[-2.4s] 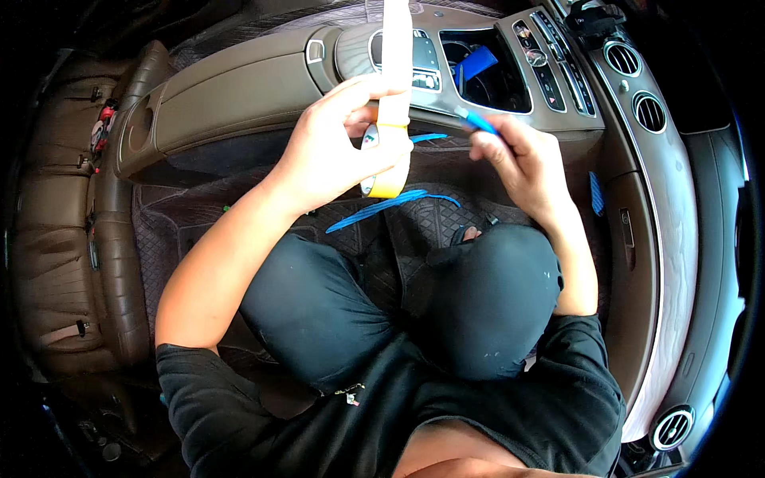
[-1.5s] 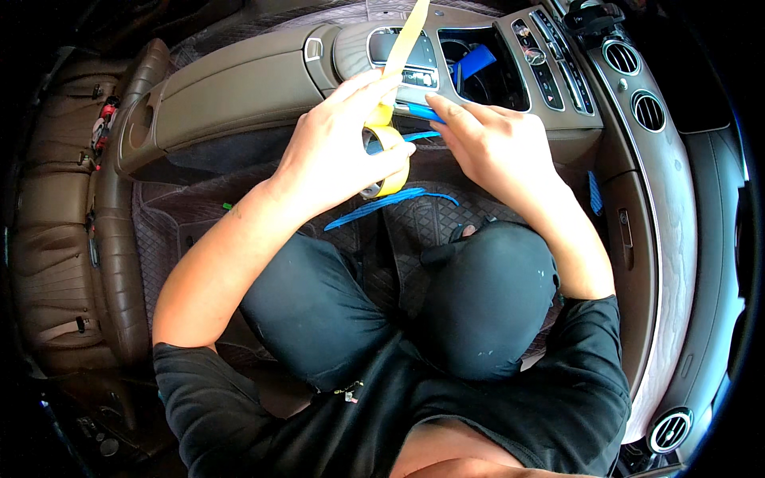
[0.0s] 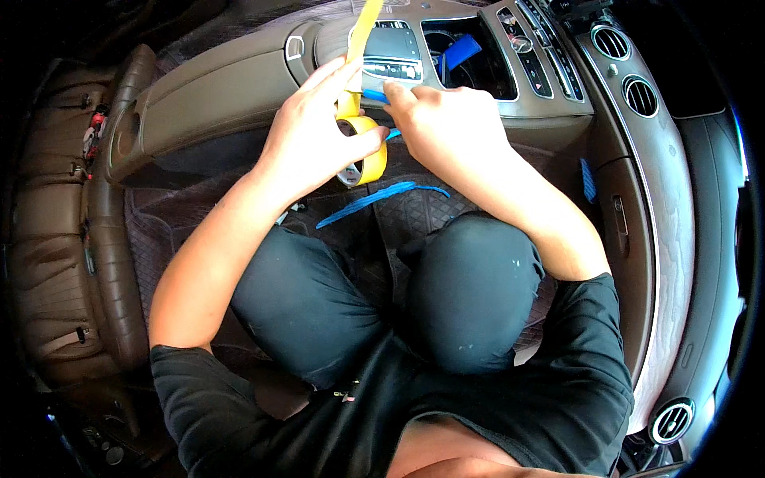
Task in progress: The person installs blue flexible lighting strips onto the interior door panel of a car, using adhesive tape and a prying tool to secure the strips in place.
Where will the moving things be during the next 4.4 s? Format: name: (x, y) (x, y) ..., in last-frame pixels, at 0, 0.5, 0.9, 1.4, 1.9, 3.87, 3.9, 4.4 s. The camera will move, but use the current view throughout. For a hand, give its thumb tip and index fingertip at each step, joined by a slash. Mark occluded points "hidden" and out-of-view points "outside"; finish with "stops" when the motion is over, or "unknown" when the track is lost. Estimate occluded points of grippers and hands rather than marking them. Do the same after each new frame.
yellow tape roll: (362, 151) (356, 165) (336, 140) (457, 193) hidden (449, 233) stops
blue utility knife: (377, 96) (403, 132) (470, 202) stops
brown mat panel with blue ribbed backing: (393, 134) (393, 134) (393, 134) (393, 134) (309, 203) (320, 237) (320, 237) (328, 243)
yellow adhesive tape strip: (363, 33) (355, 40) (302, 68) (248, 108) (292, 206) (298, 236) stops
left hand: (376, 135)/(357, 64) (360, 153)/(362, 52) (318, 114)/(291, 31) (238, 129)/(240, 91) (264, 232)/(267, 220) (263, 258)/(275, 247) (264, 259)/(276, 247) (273, 272)/(291, 258)
right hand: (406, 109)/(409, 100) (413, 144)/(410, 125) (452, 197)/(445, 171) (445, 168)/(430, 161) (515, 233)/(517, 226) (341, 206)/(323, 205) (340, 207)/(322, 205) (341, 218)/(322, 222)

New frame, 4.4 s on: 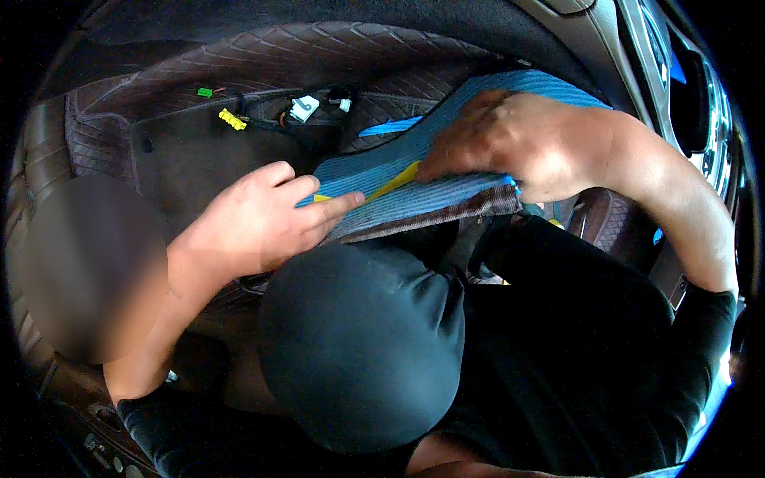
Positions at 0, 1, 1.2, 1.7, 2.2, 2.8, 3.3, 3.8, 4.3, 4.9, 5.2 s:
brown mat panel with blue ribbed backing: (406, 185) (421, 164) (403, 203) (415, 220) (373, 205) (322, 142) (241, 221) outside outside (440, 470) (449, 467)
yellow adhesive tape strip: (380, 189) (319, 227) (308, 233) (286, 225) (254, 212) (223, 157) (84, 165) hidden hidden hidden outside
left hand: (311, 224)/(346, 205) (290, 254)/(313, 231) (288, 262)/(304, 239) (243, 276)/(260, 254) (210, 216)/(217, 197) (74, 199)/(120, 128) (41, 295)/(52, 205) unknown
right hand: (479, 185)/(434, 171) (343, 144)/(355, 129) (346, 233)/(373, 238) (341, 228)/(366, 251) (222, 203)/(257, 228) (290, 222)/(261, 132) (79, 156)/(89, 85) outside/(172, 454) unknown

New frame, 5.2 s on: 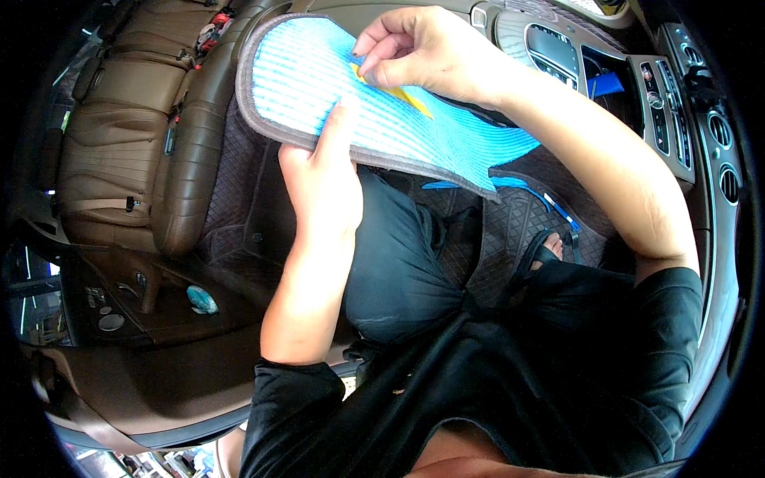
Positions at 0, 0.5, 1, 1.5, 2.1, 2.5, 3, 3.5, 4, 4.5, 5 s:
brown mat panel with blue ribbed backing: (382, 117) (387, 121) (392, 118) (384, 121) (388, 126) (378, 117) (385, 130) (381, 133) (389, 144) (393, 129) (413, 106)
yellow adhesive tape strip: (394, 92) (410, 110) (405, 98) (362, 76) (366, 66) (398, 74) (389, 101) (384, 100) (565, 215) (511, 180) (511, 180)
left hand: (344, 102)/(328, 80) (351, 112)/(327, 86) (351, 108)/(327, 81) (349, 104)/(331, 84) (358, 105)/(339, 79) (334, 108)/(318, 86) (283, 134)/(264, 110) (276, 137)/(253, 110) (240, 148)/(240, 119) (259, 138)/(252, 130) (269, 96)/(263, 89)
right hand: (376, 73)/(369, 59) (379, 80)/(367, 62) (387, 73)/(374, 53) (373, 68)/(353, 32) (375, 75)/(360, 37) (404, 53)/(398, 39) (532, 47)/(534, 56) (404, 75)/(403, 74) (561, 201)/(564, 201) (548, 178)/(545, 164) (517, 149)/(506, 126)

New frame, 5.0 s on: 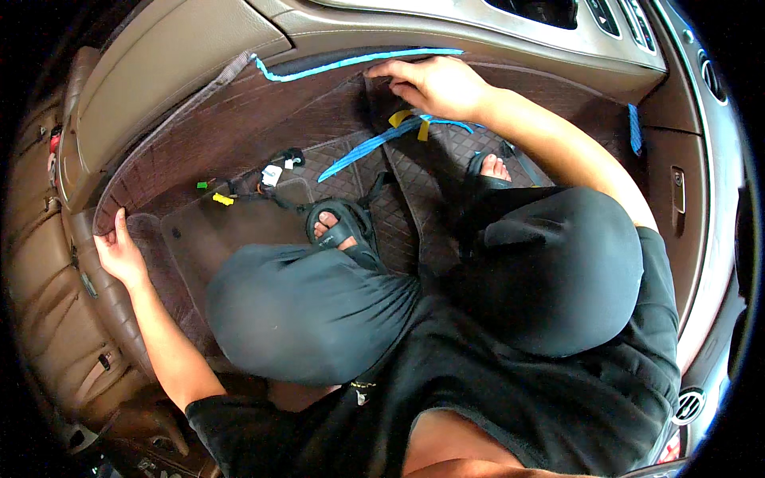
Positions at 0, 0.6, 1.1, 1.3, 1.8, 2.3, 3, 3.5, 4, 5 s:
brown mat panel with blue ribbed backing: (245, 119) (251, 120) (244, 131) (237, 121) (245, 118) (245, 107) (214, 115) (250, 103) (212, 116) (208, 120)
left hand: (117, 213)/(109, 209) (121, 206)/(112, 203) (128, 212)/(120, 208) (123, 203)/(115, 201) (118, 190)/(109, 190) (118, 186)/(110, 185) (201, 176)/(197, 175) (243, 129)/(243, 122) (203, 155)/(177, 167) (142, 157)/(112, 154)
right hand: (398, 91)/(371, 71) (405, 95)/(375, 71) (373, 114)/(333, 87) (352, 109)/(324, 83) (322, 78)/(325, 74) (294, 95)/(290, 89) (285, 94)/(278, 94) (276, 99)/(273, 98) (283, 96)/(277, 96) (288, 120)/(271, 104)

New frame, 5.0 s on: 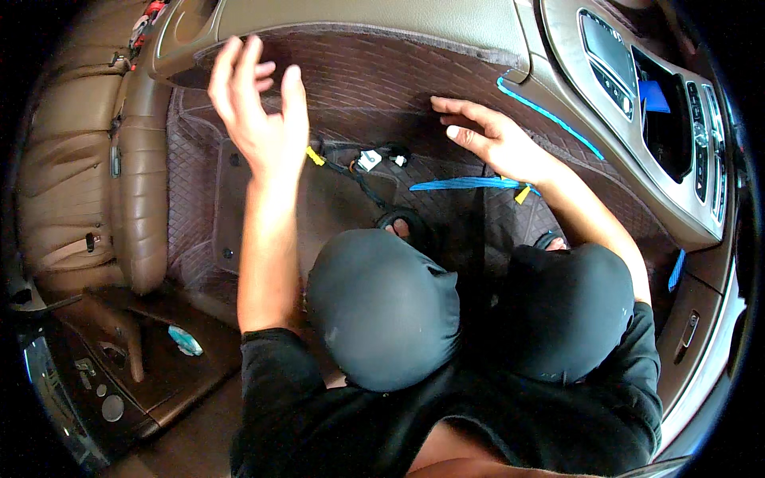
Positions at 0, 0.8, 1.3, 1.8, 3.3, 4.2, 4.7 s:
brown mat panel with blue ribbed backing: (371, 78) (362, 101) (367, 91) (408, 85) (414, 89) (405, 79) (411, 82)
left hand: (294, 65)/(268, 38) (298, 120)/(286, 119) (301, 96)/(275, 87) (389, 113)/(394, 95) (524, 123)/(519, 129) (484, 96)/(481, 102) (501, 91)/(494, 102)
right hand: (452, 130)/(436, 103) (453, 138)/(442, 117) (454, 136)/(446, 114) (464, 121)/(447, 100) (552, 244)/(556, 237) (555, 245)/(556, 238) (549, 168)/(543, 143)

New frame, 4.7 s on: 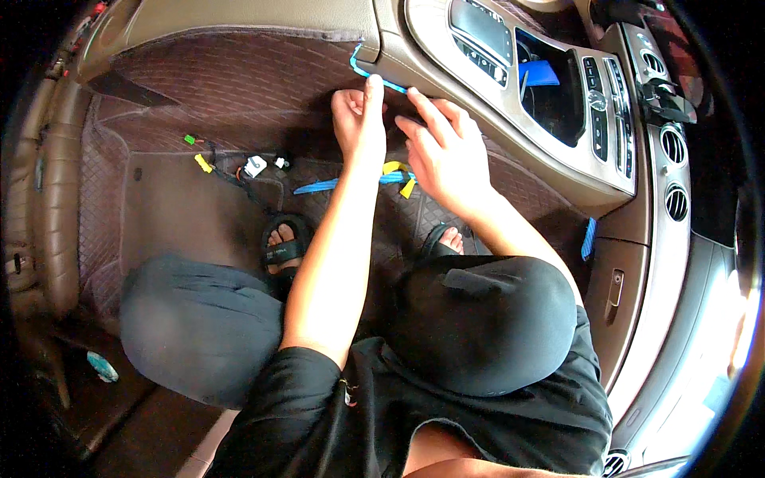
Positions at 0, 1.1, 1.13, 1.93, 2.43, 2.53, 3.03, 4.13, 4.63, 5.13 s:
flat metal pry tool: hidden hidden hidden (503, 267) (511, 259) (513, 257) (522, 246) (378, 180) (372, 167) (372, 164)
left hand: (369, 79)/(366, 92) (364, 75)/(353, 85) (362, 74)/(352, 85) (339, 59)/(332, 71) (367, 75)/(373, 88) (369, 76)/(367, 85) (375, 76)/(368, 87) (380, 96)/(389, 97) (381, 95)/(392, 106) (377, 91)/(390, 98)
right hand: (419, 146)/(408, 121) (471, 259)/(481, 246) (470, 263)/(481, 251) (503, 276)/(510, 270) (500, 271)/(506, 264) (501, 269)/(509, 262) (537, 234)/(544, 226) (378, 139)/(361, 149) (377, 120)/(359, 140) (375, 115)/(357, 133)

